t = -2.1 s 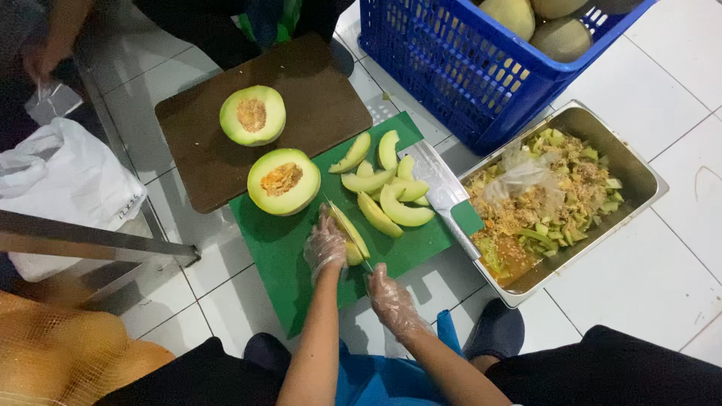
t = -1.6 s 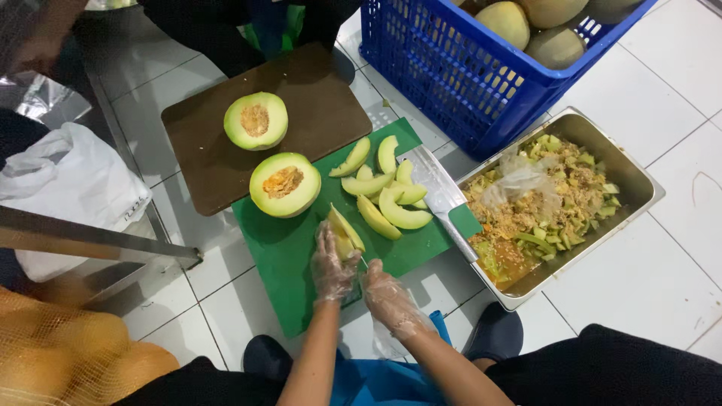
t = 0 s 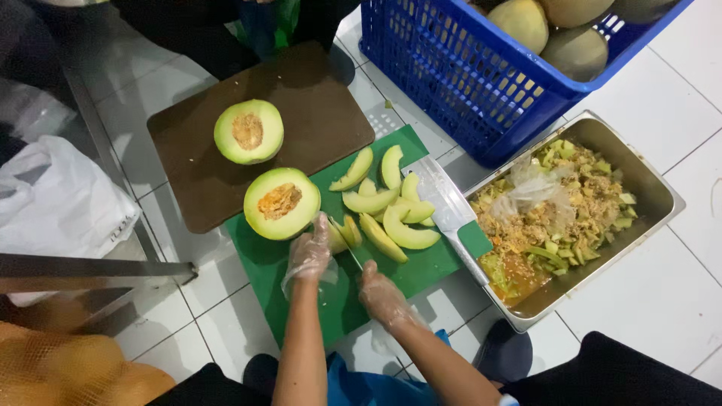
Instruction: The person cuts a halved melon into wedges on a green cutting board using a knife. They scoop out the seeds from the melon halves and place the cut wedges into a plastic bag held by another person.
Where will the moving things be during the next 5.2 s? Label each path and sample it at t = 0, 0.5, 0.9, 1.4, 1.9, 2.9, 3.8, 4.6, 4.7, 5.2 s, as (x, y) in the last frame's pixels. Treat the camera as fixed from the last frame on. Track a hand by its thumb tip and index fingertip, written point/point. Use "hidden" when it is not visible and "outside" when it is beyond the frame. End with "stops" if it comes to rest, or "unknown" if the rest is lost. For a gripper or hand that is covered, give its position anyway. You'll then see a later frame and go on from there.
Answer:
white-handled kitchen knife: (350, 249) (344, 240) (351, 247) (352, 251) (354, 254) (360, 262) (366, 283) stops
peeled melon section: (336, 238) (335, 237) (335, 238) (330, 238) (326, 247) (349, 269) stops
pale green melon wedge: (352, 231) (356, 226) (370, 240) stops
left hand: (320, 215)/(323, 242) (319, 217)/(320, 243) (315, 220)/(322, 242) (307, 217)/(314, 230) (308, 231)/(291, 234) (338, 263)/(328, 243) stops
right hand: (364, 283)/(371, 277) (364, 268)/(367, 262) (374, 273)/(376, 271) (380, 276)/(381, 274) (383, 282)/(384, 281) (376, 304)/(383, 300) (385, 331)/(396, 330) (383, 328)/(392, 326) stops

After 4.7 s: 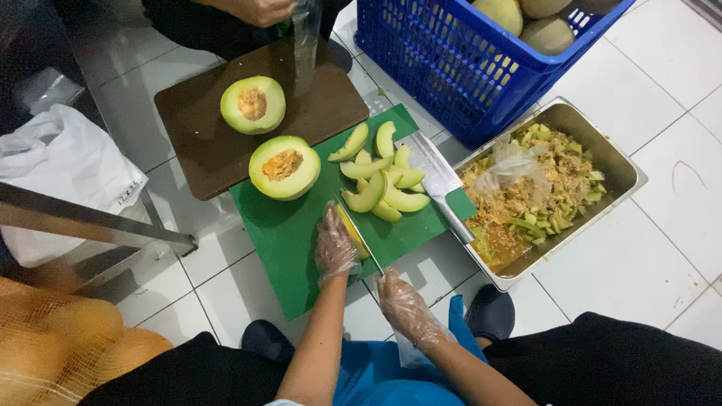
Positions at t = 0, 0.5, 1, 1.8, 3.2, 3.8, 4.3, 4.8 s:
peeled melon section: (350, 232) (348, 231) (350, 232) (349, 230) (349, 223) (352, 223) (350, 219) (347, 212)
left hand: (341, 221)/(330, 202) (343, 223)/(332, 204) (342, 221)/(331, 203) (338, 218)/(331, 204) (336, 210)/(334, 196) (365, 237)/(337, 209) (369, 230)/(335, 201) (364, 225)/(335, 200)
right hand: (379, 280)/(388, 279) (376, 280)/(385, 282) (373, 283)/(382, 280) (372, 280)/(382, 278) (372, 267)/(384, 267) (376, 257)/(388, 257) (375, 259)/(387, 260) (367, 256)/(379, 255)

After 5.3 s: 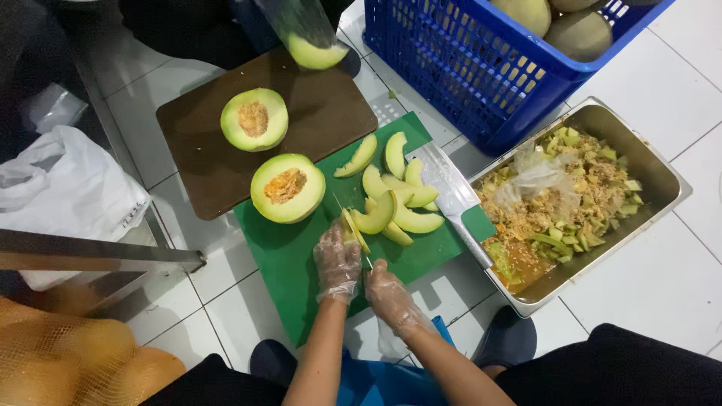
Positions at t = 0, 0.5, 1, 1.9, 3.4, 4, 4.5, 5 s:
white-handled kitchen knife: (358, 238) (362, 242) (366, 241) (358, 240) (385, 269) (375, 261) stops
peeled melon section: (350, 231) (344, 224) (339, 229) (330, 238) (360, 262) stops
pale green melon wedge: hidden (358, 225) (369, 214) (374, 229) stops
left hand: (361, 240)/(339, 219) (338, 208)/(342, 232) (337, 168)/(327, 192) (323, 241)/(322, 244) (351, 244)/(345, 229) (347, 238)/(342, 229) stops
right hand: (369, 274)/(378, 272) (373, 267)/(377, 262) (378, 269)/(388, 262) (387, 266)/(387, 263) (399, 312)/(407, 312) stops

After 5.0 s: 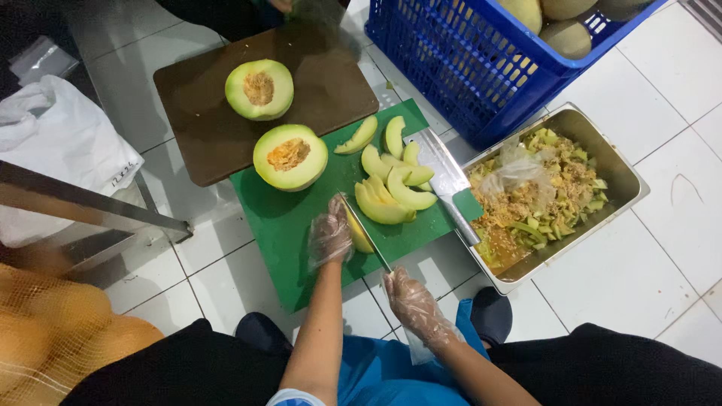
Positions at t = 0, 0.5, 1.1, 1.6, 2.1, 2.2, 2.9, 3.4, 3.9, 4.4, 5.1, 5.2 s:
white-handled kitchen knife: (368, 236) (368, 234) (367, 233) (363, 231) (363, 232) (364, 233) (361, 232) (358, 225) (356, 225) (356, 224) (351, 221) (356, 225)
peeled melon section: (357, 232) (358, 231) (358, 230) (356, 227) (357, 227) (355, 227) (355, 225) (351, 225) (348, 224) (346, 216) stops
left hand: (343, 205)/(341, 197) (344, 207)/(341, 199) (342, 209)/(342, 198) (342, 209)/(340, 197) (340, 207)/(339, 194) (339, 206)/(339, 193) (340, 207)/(337, 198) (352, 235)/(338, 209) (361, 245)/(332, 208) (365, 235)/(331, 203) stops
right hand: (387, 279)/(397, 281) (386, 277)/(395, 281) (382, 276)/(391, 278) (376, 276)/(387, 275) (375, 278)/(386, 273) (376, 280)/(387, 274) (372, 275)/(384, 268) (371, 259)/(384, 258) (369, 256)/(382, 256) (370, 256)/(382, 254) (367, 247)/(377, 246) (371, 252)/(381, 249)

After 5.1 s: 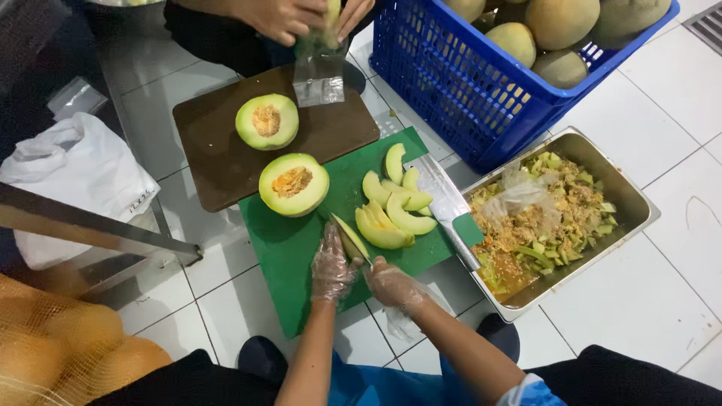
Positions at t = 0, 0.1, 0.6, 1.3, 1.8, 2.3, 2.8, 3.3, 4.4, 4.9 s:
white-handled kitchen knife: (354, 245) (359, 248) (357, 245) (362, 249) (356, 237) (346, 231) (345, 236) (350, 243) (345, 235) (346, 238)
peeled melon section: (349, 240) (348, 239) (346, 232) (347, 231) (347, 229) (338, 227) (331, 224) (325, 230) (332, 227) (324, 233)
left hand: (368, 258)/(331, 221) (368, 255)/(331, 220) (358, 243)/(331, 218) (360, 230)/(344, 221) (351, 223)/(343, 229) (333, 225)/(331, 222) (321, 209)/(321, 216) (309, 217)/(318, 235) (333, 226)/(319, 223) (328, 235)/(312, 233)
right hand: (369, 270)/(380, 269) (373, 275)/(384, 273) (372, 276)/(382, 273) (378, 283)/(387, 278) (370, 270)/(381, 270) (354, 258)/(366, 256) (359, 264)/(368, 266) (366, 271)/(374, 272) stops

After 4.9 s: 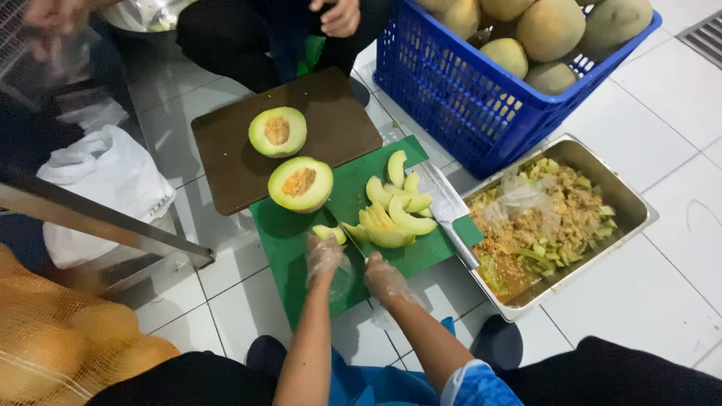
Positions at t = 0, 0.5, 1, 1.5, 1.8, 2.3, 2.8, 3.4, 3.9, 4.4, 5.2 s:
white-handled kitchen knife: (350, 237) (354, 243) (357, 240) (347, 234) (350, 243) (356, 234) (355, 235) (350, 236) (326, 241) (335, 253) (335, 253)
peeled melon section: (329, 233) (342, 245) (335, 245) (337, 242) (322, 239) (333, 238) (331, 234) (314, 216) (333, 233) (346, 235) (342, 228)
pale green melon wedge: (357, 232) (366, 243) (370, 244) (365, 240) (364, 241) (373, 246) (375, 246) (370, 242) (376, 258) stops
left hand: (332, 235)/(317, 233) (348, 245)/(332, 243) (343, 247)/(332, 249) (339, 243)/(329, 253) (315, 235)/(308, 237) (342, 239)/(330, 238) (339, 232)/(325, 228) (323, 217)/(303, 207) (340, 241)/(327, 241) (352, 242)/(341, 236) (342, 228)/(335, 228)
right hand: (372, 264)/(375, 267) (377, 266)/(380, 269) (374, 275)/(377, 267) (364, 266)/(365, 261) (376, 272)/(377, 270) (380, 279)/(376, 256) (373, 265)/(374, 256) (367, 268)/(367, 253) (347, 278)/(342, 261) (375, 304)/(375, 256) (394, 286)/(384, 261)

